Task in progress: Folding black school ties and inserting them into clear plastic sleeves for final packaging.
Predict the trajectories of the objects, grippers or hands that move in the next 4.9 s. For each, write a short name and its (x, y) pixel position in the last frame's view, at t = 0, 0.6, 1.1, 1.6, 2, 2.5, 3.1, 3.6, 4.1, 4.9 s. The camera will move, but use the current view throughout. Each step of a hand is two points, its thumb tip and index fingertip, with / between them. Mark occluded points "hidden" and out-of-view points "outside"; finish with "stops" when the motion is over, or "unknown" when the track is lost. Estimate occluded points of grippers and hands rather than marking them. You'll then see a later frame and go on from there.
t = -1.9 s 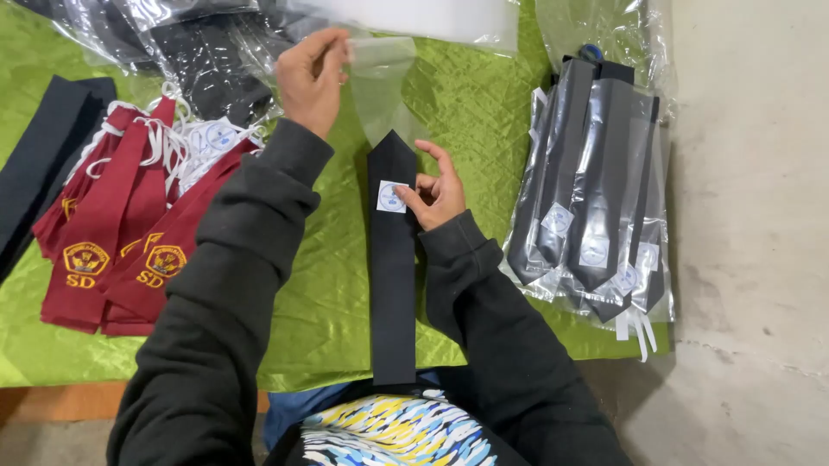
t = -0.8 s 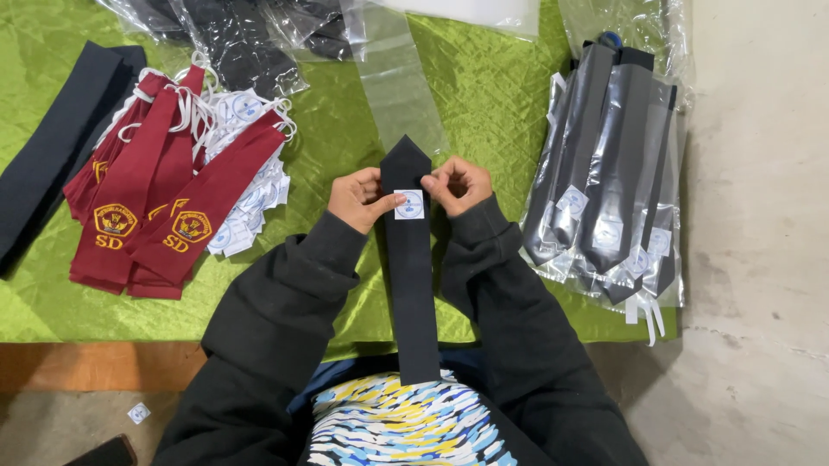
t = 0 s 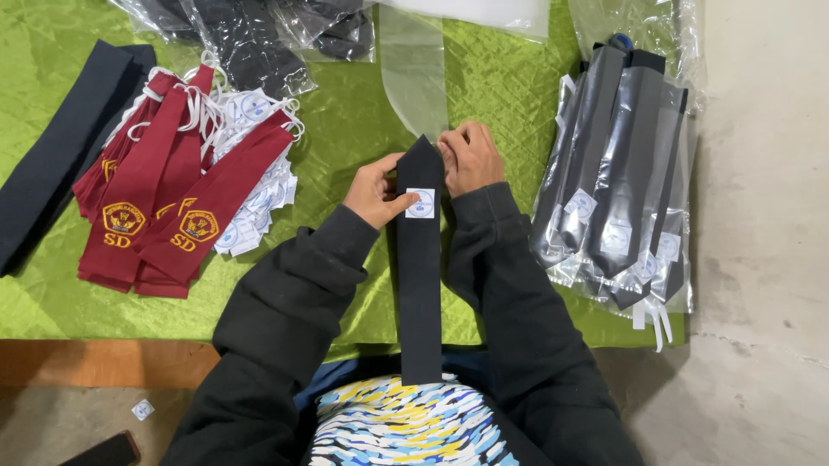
clear plastic sleeve: (413, 75) (419, 79) (409, 80) (406, 83) (404, 86) (413, 87) (429, 85) (440, 83) stops
left hand: (418, 194)/(419, 157) (417, 201)/(417, 148) (417, 200)/(416, 148) (419, 202)/(427, 161) (421, 205)/(430, 160) (420, 204)/(423, 161) (419, 207)/(418, 163) (417, 192)/(407, 151) (417, 190)/(411, 155) (408, 190)/(400, 130)
right hand: (439, 143)/(442, 146) (445, 151)/(441, 149) (437, 154)/(432, 151) (435, 151)/(435, 152) (433, 153)/(433, 151) (440, 146)/(440, 144) (442, 145)/(441, 143) (441, 151)/(439, 154) (441, 154)/(438, 160) (443, 156)/(437, 163)

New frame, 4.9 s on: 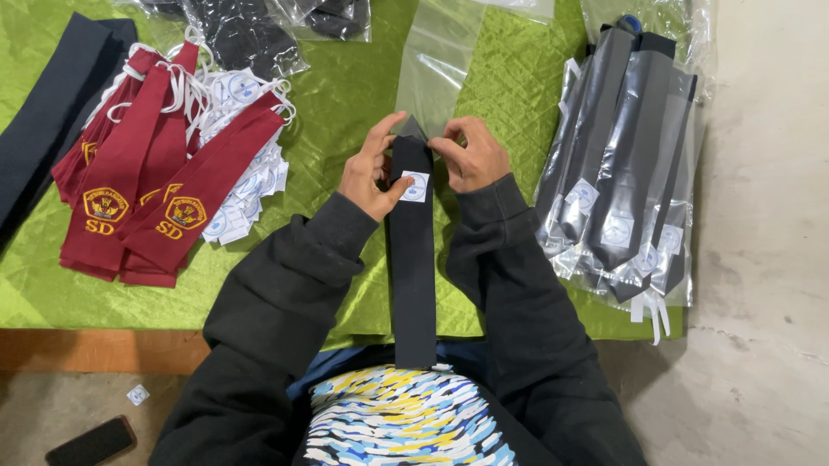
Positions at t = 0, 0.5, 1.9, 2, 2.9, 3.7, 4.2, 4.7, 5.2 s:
black necktie: (412, 242) (411, 240) (414, 244) (413, 246) (416, 249) (430, 242) (427, 237) stops
clear plastic sleeve: (438, 65) (433, 62) (415, 59) (415, 58) (429, 64) (422, 63) (405, 61) (408, 65) (408, 70)
small white logo label: (413, 186) (412, 185) (408, 184) (407, 186) (407, 189) (421, 179) (416, 169) (414, 169) (406, 176)
left hand: (404, 177)/(395, 113) (403, 177)/(395, 122) (374, 142)/(376, 121) (376, 143)/(383, 126) (379, 140)/(380, 129) (379, 146)/(381, 124) (386, 155)/(380, 116) (388, 167)/(386, 122) (390, 148)/(374, 106)
right hand: (440, 141)/(433, 149) (437, 143)/(448, 135) (418, 166)/(443, 173) (415, 169)/(439, 175) (416, 172)/(428, 158) (423, 165)/(431, 134) (423, 159)/(434, 126) (418, 160)/(432, 117) (415, 163)/(423, 125)

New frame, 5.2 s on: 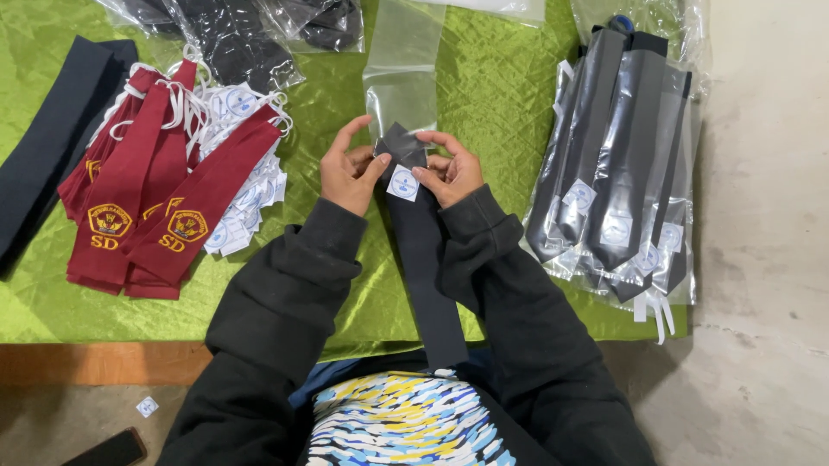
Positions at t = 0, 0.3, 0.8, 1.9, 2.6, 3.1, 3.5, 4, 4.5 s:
black necktie: (421, 246) (419, 246) (421, 238) (418, 239) (418, 238) (416, 238) (414, 239) (411, 246) (403, 242)
clear plastic sleeve: (402, 78) (392, 77) (393, 79) (388, 81) (395, 84) (393, 84) (407, 86) (412, 94) (422, 91)
left hand: (386, 155)/(368, 115) (385, 160)/(365, 114) (370, 155)/(362, 118) (404, 164)/(392, 118) (418, 178)/(398, 117) (410, 174)/(397, 127) (409, 174)/(396, 130) (417, 183)/(413, 135) (410, 172)/(393, 119)
right hand: (411, 169)/(418, 132) (413, 177)/(435, 120) (418, 170)/(440, 129) (419, 160)/(424, 168) (435, 152)/(433, 153) (430, 155)/(427, 155) (426, 171)/(426, 176) (451, 121)/(442, 129) (431, 143)/(429, 148)

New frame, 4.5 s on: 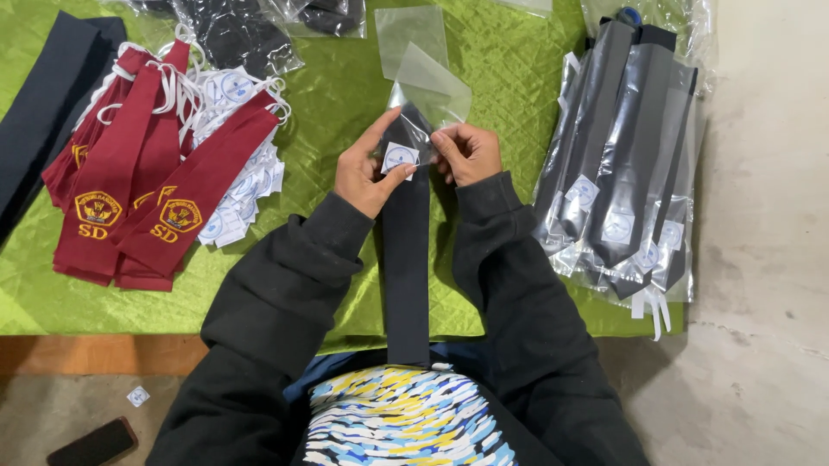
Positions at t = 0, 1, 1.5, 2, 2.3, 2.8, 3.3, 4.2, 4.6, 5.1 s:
black necktie: (405, 236) (406, 240) (404, 237) (404, 236) (404, 233) (407, 230) (414, 236) (413, 257) (423, 267) (422, 269)
clear plastic sleeve: (427, 80) (406, 80) (420, 78) (415, 80) (409, 78) (411, 77) (411, 81) (423, 100) (420, 110) (419, 112)
small white logo label: (400, 160) (408, 161) (405, 154) (402, 154) (399, 151) (404, 151) (418, 158) (415, 188) (415, 205) (413, 205)
left hand: (414, 164)/(397, 108) (421, 173)/(407, 126) (416, 164)/(397, 114) (414, 165)/(399, 124) (411, 161)/(394, 121) (407, 152)/(395, 121) (394, 142)/(392, 108) (407, 182)/(396, 142) (395, 174)/(396, 174) (399, 178)/(396, 170)
right hand: (434, 134)/(432, 140) (434, 135)/(430, 140) (433, 150)/(435, 156) (431, 147)/(436, 162) (426, 156)/(430, 171) (414, 186)/(426, 202) (420, 164)/(430, 187) (420, 197)/(430, 212) (418, 213)/(432, 223) (413, 214)/(427, 224)

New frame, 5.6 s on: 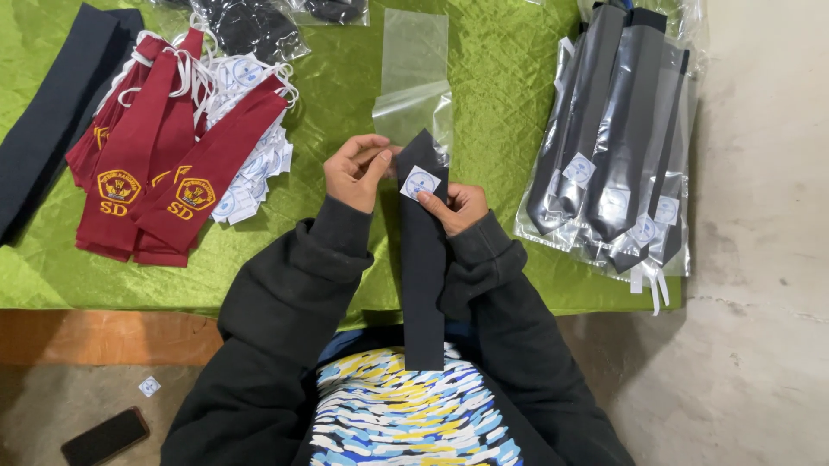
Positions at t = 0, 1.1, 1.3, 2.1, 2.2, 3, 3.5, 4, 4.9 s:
black necktie: (424, 250) (424, 249) (416, 242) (418, 273) (425, 270) (433, 287) (434, 285) (426, 264) (421, 225)
clear plastic sleeve: (413, 97) (411, 110) (402, 109) (399, 135) (402, 139) (405, 177) (420, 205) (416, 205) (419, 212)
small white logo label: (420, 185) (421, 188) (413, 183) (407, 204) (412, 199) (414, 209) (418, 206) (410, 184) (409, 153)
left hand: (389, 152)/(388, 144) (414, 174)/(399, 190) (405, 165)/(384, 188) (405, 206)/(396, 204) (418, 221)/(412, 216) (428, 265)/(426, 237) (439, 294)/(440, 270) (433, 294)/(433, 270) (430, 303)/(413, 278)
right hand: (426, 191)/(436, 206) (427, 196)/(443, 212) (408, 235)/(411, 213) (407, 320)/(408, 321) (421, 305)/(419, 318) (443, 346)/(426, 327) (443, 342)/(435, 347) (442, 348)/(442, 383) (437, 332)/(443, 364)

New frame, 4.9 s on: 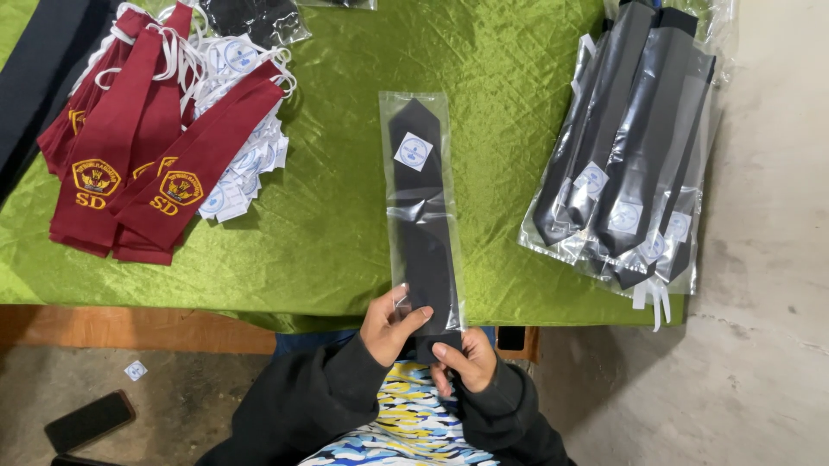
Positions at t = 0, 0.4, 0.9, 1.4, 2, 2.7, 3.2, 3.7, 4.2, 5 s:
black necktie: (422, 229) (422, 230) (422, 232) (422, 281) (421, 229) (421, 127) (418, 144) (415, 157) (422, 106) (428, 103)
clear plastic sleeve: (421, 214) (420, 215) (419, 214) (420, 264) (403, 222) (415, 135) (417, 156) (413, 176) (419, 118) (423, 110)
small white logo label: (413, 151) (413, 151) (409, 151) (398, 200) (340, 245) (405, 200) (420, 217) (419, 245) (421, 181) (416, 157)
left hand: (428, 311)/(411, 281) (431, 314)/(430, 302) (428, 318)/(402, 283) (437, 290)/(434, 276) (393, 230)/(378, 211) (377, 246)/(364, 218) (415, 139)/(405, 99) (408, 125)/(398, 83) (411, 134)/(402, 76) (404, 135)/(391, 80)
right hand: (434, 344)/(438, 377) (432, 342)/(436, 370) (450, 355)/(433, 348) (458, 360)/(481, 372) (520, 196)/(509, 194) (433, 110)/(437, 87) (426, 119)/(424, 101) (412, 137)/(423, 86) (419, 132)/(422, 101) (432, 154)/(438, 101)

